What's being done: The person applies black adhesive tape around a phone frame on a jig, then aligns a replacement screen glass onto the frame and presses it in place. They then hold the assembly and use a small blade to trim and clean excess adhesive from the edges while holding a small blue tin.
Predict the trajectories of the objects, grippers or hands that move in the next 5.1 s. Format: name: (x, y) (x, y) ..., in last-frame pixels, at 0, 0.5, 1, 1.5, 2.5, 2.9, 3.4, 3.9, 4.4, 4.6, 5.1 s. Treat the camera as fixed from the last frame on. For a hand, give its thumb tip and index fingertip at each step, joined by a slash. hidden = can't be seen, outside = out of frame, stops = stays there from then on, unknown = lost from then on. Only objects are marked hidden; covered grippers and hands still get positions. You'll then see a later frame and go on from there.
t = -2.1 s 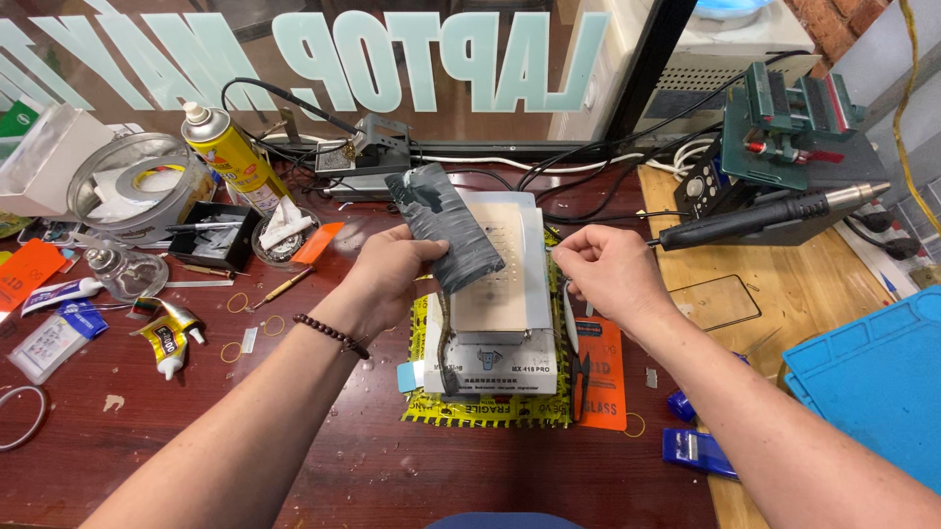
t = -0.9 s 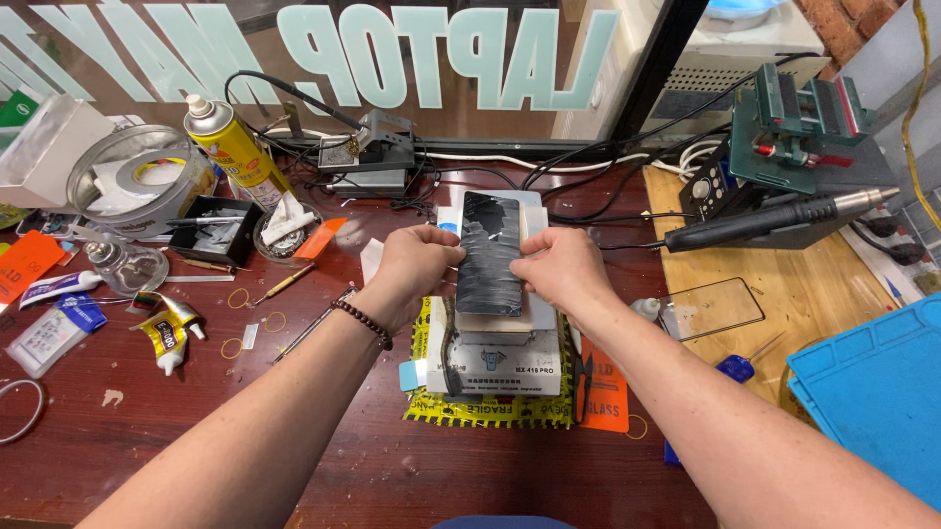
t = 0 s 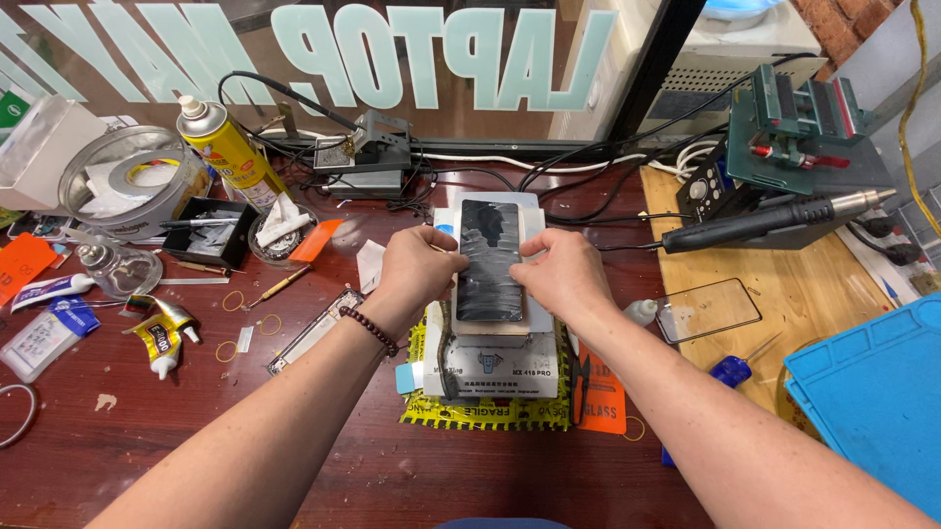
black phone screen panel: (490, 260) (490, 260) (491, 260) (492, 260) (492, 258) (493, 259) (492, 258) (488, 239) stops
left hand: (467, 260)/(458, 250) (476, 255)/(463, 214) (483, 250)/(469, 223) (456, 236)/(444, 219) (483, 282)/(438, 241) (435, 285)/(433, 289) (463, 263)/(455, 260) (459, 242)/(451, 240) (498, 291)/(437, 222) (457, 255)/(419, 221) (491, 343)/(478, 284)
right hand: (516, 273)/(525, 254) (512, 259)/(519, 239) (507, 267)/(508, 246) (507, 261)/(509, 245) (518, 270)/(537, 241) (563, 263)/(562, 258) (539, 258)/(543, 260) (533, 242)/(537, 241) (507, 275)/(541, 219) stops

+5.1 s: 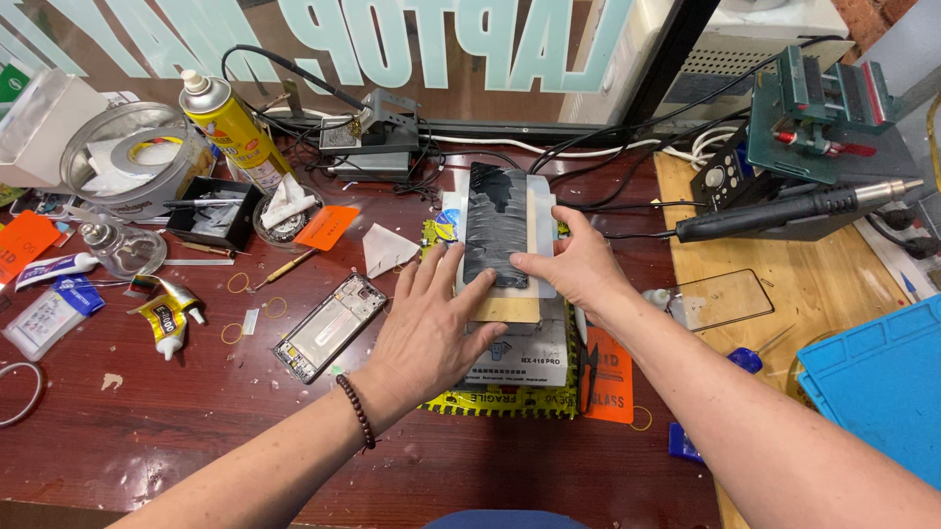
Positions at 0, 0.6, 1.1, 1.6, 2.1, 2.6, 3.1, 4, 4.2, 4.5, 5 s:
left hand: (501, 330)/(488, 270) (499, 335)/(488, 295) (447, 246)/(442, 240) (459, 264)/(459, 260) (457, 263)/(460, 265) (474, 278)/(461, 263) (477, 276)/(463, 262) (465, 268)/(461, 257) stops
right hand: (516, 261)/(552, 210) (516, 263)/(554, 206) (519, 259)/(557, 205) (519, 272)/(557, 208) (519, 275)/(554, 211) (518, 274)/(553, 211) (527, 272)/(556, 217) (529, 265)/(532, 234) (505, 297)/(492, 269) (512, 311)/(503, 285) (511, 315)/(504, 279)

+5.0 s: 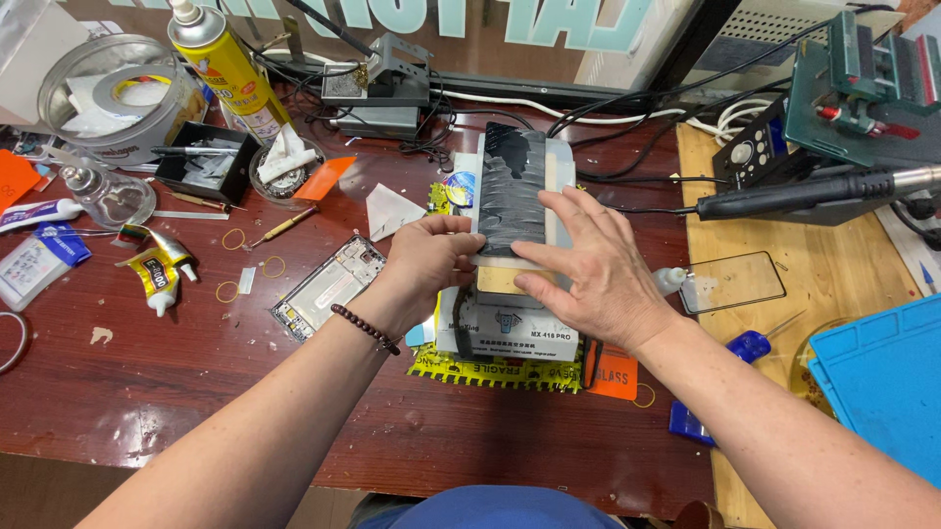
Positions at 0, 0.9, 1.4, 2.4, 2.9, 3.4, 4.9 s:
left hand: (481, 238)/(474, 229) (481, 236)/(473, 228) (484, 231)/(475, 225) (499, 222)/(477, 213) (507, 222)/(493, 216) (508, 224)/(493, 218) (454, 204)/(431, 205)
right hand: (524, 287)/(519, 249) (547, 273)/(544, 241) (540, 270)/(542, 245) (536, 268)/(542, 247) (541, 265)/(549, 256) (546, 264)/(545, 232) (534, 211)/(569, 166)

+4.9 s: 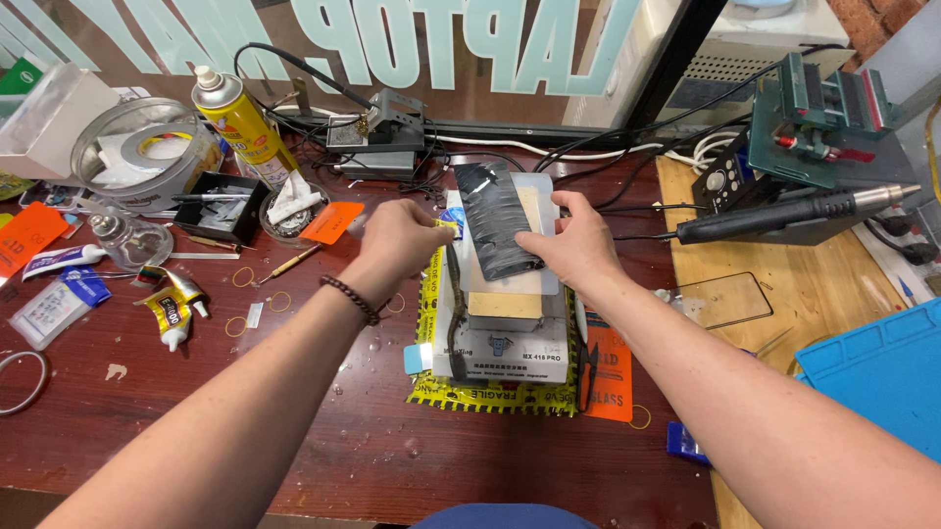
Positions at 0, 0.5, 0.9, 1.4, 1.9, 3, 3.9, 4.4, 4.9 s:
small round blue tin: (453, 223) (453, 223) (452, 215) (433, 213) (446, 190) (635, 129) (642, 162) (642, 175) (643, 184)
dark toothbrush-style brush: (459, 306) (459, 306) (459, 306) (459, 306) (453, 306) (337, 242) (346, 208) (338, 204) (348, 226)
left hand: (448, 236)/(427, 238) (459, 275)/(439, 285) (461, 227)/(442, 212) (431, 222)/(427, 216) (456, 294)/(439, 295) (350, 218)/(356, 225) (349, 195)/(366, 206) (345, 187)/(357, 201) (358, 201)/(367, 211)
right hand: (523, 240)/(554, 198) (526, 222)/(557, 190) (550, 203)/(568, 181) (472, 203)/(473, 167) (454, 206)/(458, 192) (641, 119)/(634, 125) (643, 155)/(637, 158) (643, 168)/(637, 171) (646, 177)/(640, 179)

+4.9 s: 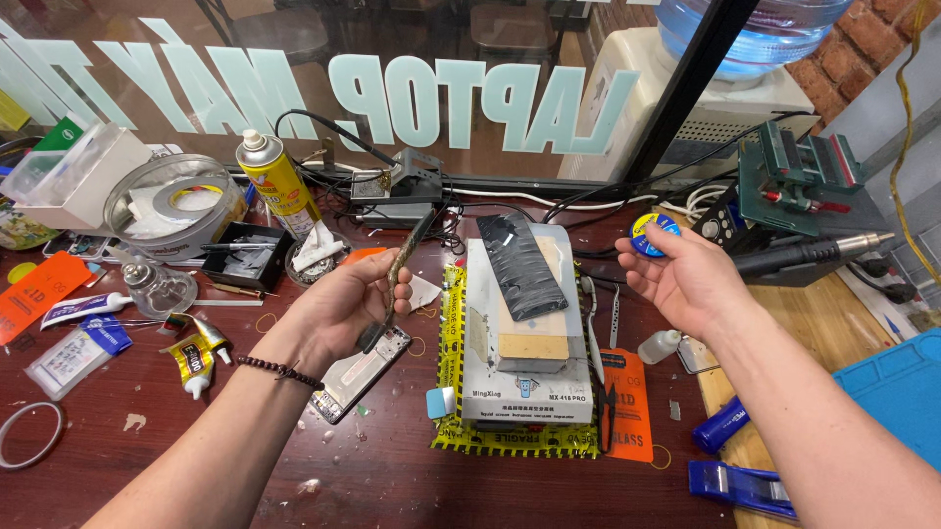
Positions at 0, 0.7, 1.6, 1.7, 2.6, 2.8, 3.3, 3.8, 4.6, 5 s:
small round blue tin: (656, 235) (632, 265) (615, 286) (615, 286) (619, 298) (613, 301) (637, 272) (661, 286) (647, 271) (640, 271)
dark toothbrush-style brush: (394, 275) (382, 295) (386, 334) (389, 335) (391, 330) (385, 324) (400, 307) (437, 280) (429, 287) (435, 292)
left hand: (390, 250)/(398, 259) (385, 268)/(397, 278) (386, 303)/(400, 318) (388, 306)/(406, 320) (391, 303)/(394, 314) (383, 296)/(389, 307) (410, 265)/(424, 275) (447, 233)/(461, 256) (427, 249)/(435, 268) (433, 255)/(440, 269)
right hand: (654, 227)/(648, 229) (628, 259)/(622, 260) (610, 281)/(607, 282) (612, 281)/(609, 283) (618, 293)/(613, 297) (609, 294)/(605, 297) (638, 263)/(636, 267) (664, 275)/(659, 284) (651, 264)/(645, 275) (641, 263)/(636, 274)

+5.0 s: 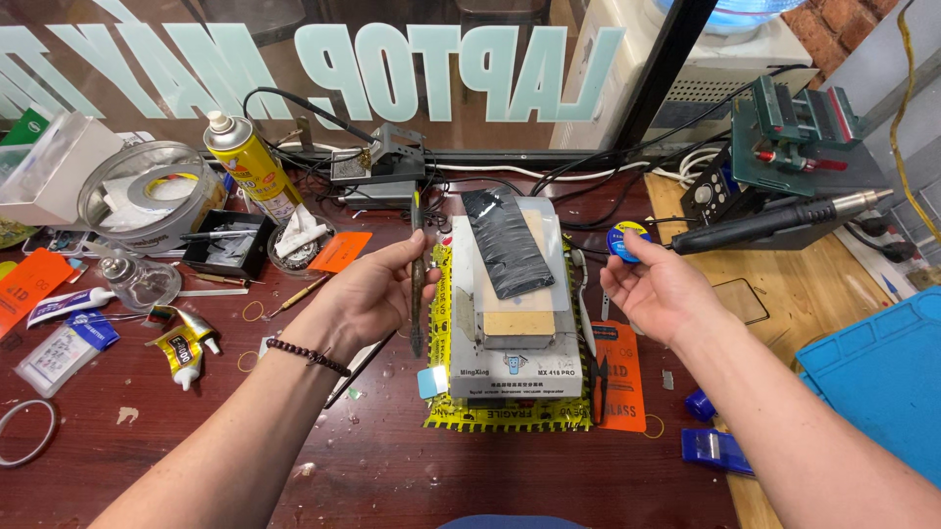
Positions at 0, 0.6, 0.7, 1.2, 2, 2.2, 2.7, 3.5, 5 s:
small round blue tin: (629, 241) (608, 242) (607, 241) (601, 239) (600, 241) (600, 242) (599, 245) stops
dark toothbrush-style brush: (416, 272) (409, 282) (410, 283) (415, 284) (425, 287) (425, 283) (429, 275) (436, 274) (472, 270)
left hand: (414, 234)/(423, 249) (405, 245)/(414, 258) (404, 249)/(413, 261) (420, 249)/(430, 264) (425, 248)/(439, 258) (428, 247)/(445, 255) (429, 231)/(440, 249) (430, 235)/(443, 249) (487, 240)/(481, 254)
right hand: (631, 233)/(626, 244) (612, 232)/(607, 241) (610, 230)/(605, 239) (604, 230)/(603, 239) (602, 233)/(599, 240) (601, 232)/(598, 239) (601, 235)/(599, 243) (597, 246)/(594, 249) (597, 251)/(599, 255)

